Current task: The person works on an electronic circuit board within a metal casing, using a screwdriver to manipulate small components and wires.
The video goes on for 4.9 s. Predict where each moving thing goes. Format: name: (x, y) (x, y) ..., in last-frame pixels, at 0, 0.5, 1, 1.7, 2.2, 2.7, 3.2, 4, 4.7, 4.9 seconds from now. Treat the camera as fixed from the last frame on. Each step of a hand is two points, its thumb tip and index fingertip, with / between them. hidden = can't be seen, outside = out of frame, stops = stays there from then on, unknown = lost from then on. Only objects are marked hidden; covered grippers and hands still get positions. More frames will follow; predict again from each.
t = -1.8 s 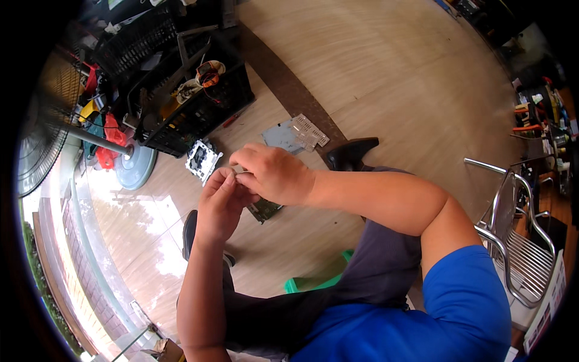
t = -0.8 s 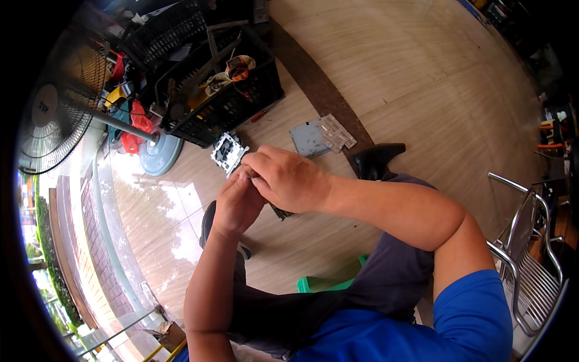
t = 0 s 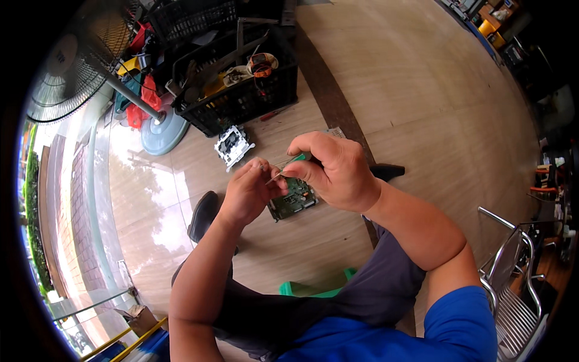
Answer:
green-handled screwdriver: (293, 162) (285, 153) (282, 154) (280, 155) (279, 156) (281, 156) (285, 152) (290, 166) (317, 192) (316, 191)
left hand: (257, 160)/(266, 168) (251, 158)/(262, 165) (249, 155)/(260, 163) (244, 154)/(255, 162) (246, 155)/(257, 161) (250, 155)/(259, 164) (252, 152)/(261, 161) (242, 144)/(247, 144) (256, 190)/(254, 183) (259, 190)/(255, 186)
right hand: (285, 173)/(293, 153) (290, 159)/(293, 147) (287, 161)/(293, 148) (294, 161)/(285, 148) (294, 160)/(288, 148) (293, 161)/(289, 149) (298, 154)/(295, 142) (300, 167)/(295, 158) (320, 194)/(318, 188) (318, 194)/(316, 189)

